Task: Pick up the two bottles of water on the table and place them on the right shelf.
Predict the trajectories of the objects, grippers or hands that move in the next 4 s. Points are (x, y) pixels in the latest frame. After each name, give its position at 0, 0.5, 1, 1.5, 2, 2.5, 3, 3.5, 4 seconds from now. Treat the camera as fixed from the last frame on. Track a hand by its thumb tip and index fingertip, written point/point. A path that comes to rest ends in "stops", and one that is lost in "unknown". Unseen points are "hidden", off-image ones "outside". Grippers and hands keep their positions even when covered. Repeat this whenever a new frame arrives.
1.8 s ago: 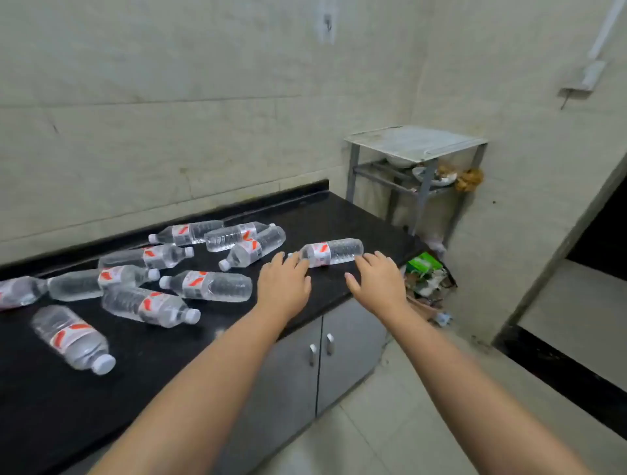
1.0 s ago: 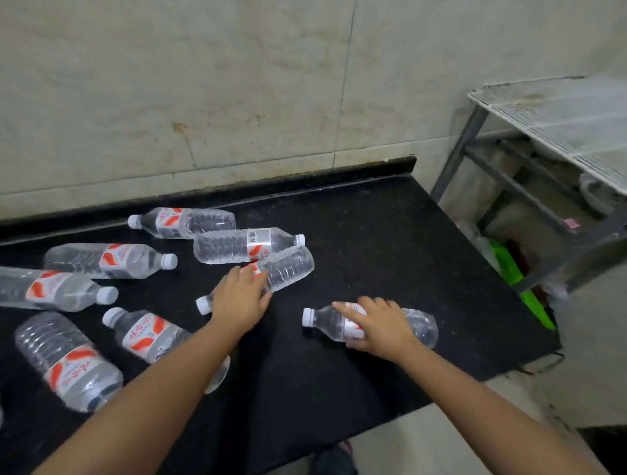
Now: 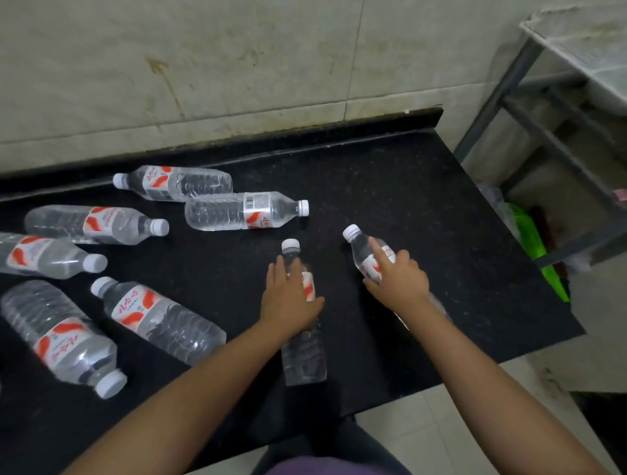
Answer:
clear water bottle with red-and-white label: (392, 279) (390, 309) (453, 294) outside outside outside outside outside outside
clear water bottle with red-and-white label: (299, 313) (287, 309) (347, 285) outside outside outside outside outside outside
left hand: (324, 299)/(296, 256) (314, 306)/(303, 255) (378, 264)/(372, 222) outside outside outside outside outside outside
right hand: (364, 277)/(374, 235) (363, 303)/(375, 256) (423, 265)/(455, 219) outside outside outside outside outside outside

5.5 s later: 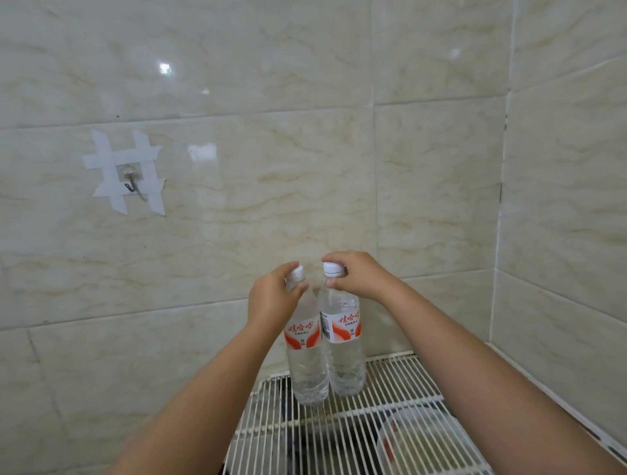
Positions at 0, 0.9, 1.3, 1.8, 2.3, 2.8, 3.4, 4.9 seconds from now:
left hand: (306, 280)/(294, 258) outside unknown
right hand: (325, 280)/(319, 257) (61, 389)/(88, 345) outside outside outside outside outside outside

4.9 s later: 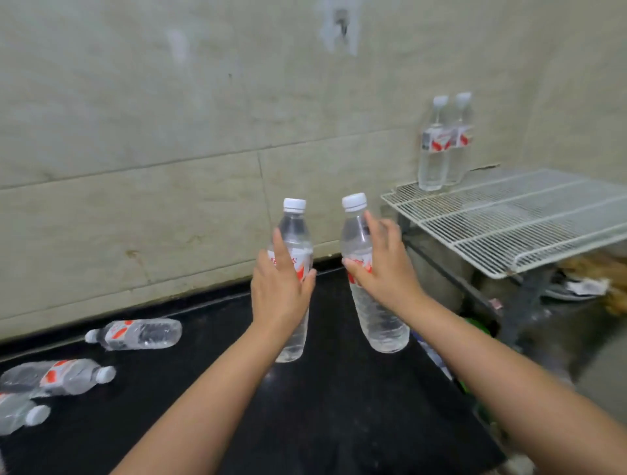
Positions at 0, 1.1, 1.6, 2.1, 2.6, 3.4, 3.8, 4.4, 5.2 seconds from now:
clear water bottle with red-and-white label: (291, 279) (473, 148) (505, 126) (496, 129) (485, 134) (490, 132) stops
clear water bottle with red-and-white label: (372, 274) (537, 155) (532, 138) (525, 138) (512, 141) (501, 140) (496, 138) (492, 138) (491, 139)
left hand: (311, 269)/(270, 227) (483, 148)/(464, 113) (508, 125)/(489, 95) (501, 128)/(490, 97) (486, 98)/(471, 96) (478, 102)/(478, 95) (477, 103)/(485, 81) stops
right hand: (344, 260)/(364, 209) (528, 130)/(555, 97) (536, 115)/(555, 93) (529, 119)/(544, 99) (516, 116)/(529, 96) (501, 98)/(513, 98) (504, 99)/(493, 88) (503, 95)/(492, 88) (500, 94)/(495, 86)

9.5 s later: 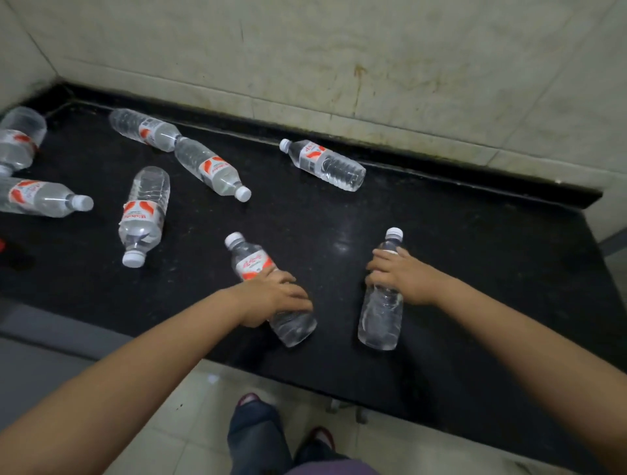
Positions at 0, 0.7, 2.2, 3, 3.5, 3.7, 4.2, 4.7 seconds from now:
clear water bottle with red-and-white label: (269, 289) (276, 293) (577, 260) outside outside outside outside outside
clear water bottle with red-and-white label: (384, 291) (389, 300) outside outside outside outside outside outside
left hand: (269, 309)/(313, 304) (296, 309)/(282, 255) (613, 270)/(602, 205) outside outside outside outside outside
right hand: (386, 290)/(363, 279) (369, 297)/(364, 254) outside outside outside outside outside outside

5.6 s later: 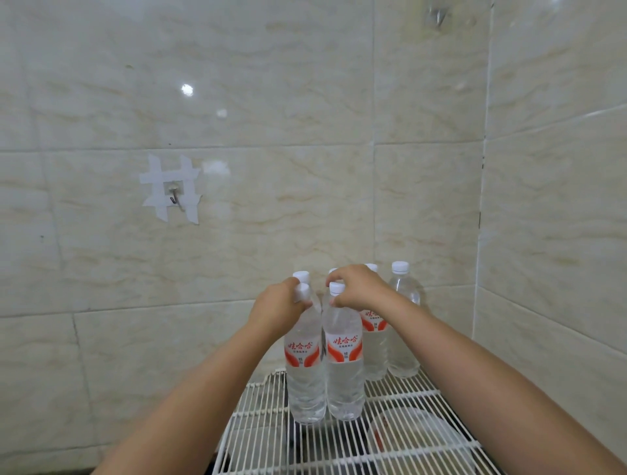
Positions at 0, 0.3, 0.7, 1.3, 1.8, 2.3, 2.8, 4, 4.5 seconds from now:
left hand: (306, 296)/(299, 281) (312, 294)/(307, 281) (313, 291)/(299, 277) (314, 302)/(294, 271) (277, 372)/(271, 337) outside unknown
right hand: (330, 300)/(323, 285) (335, 294)/(327, 281) (331, 294)/(329, 273) (332, 302)/(333, 270) (332, 358)/(327, 322) outside unknown

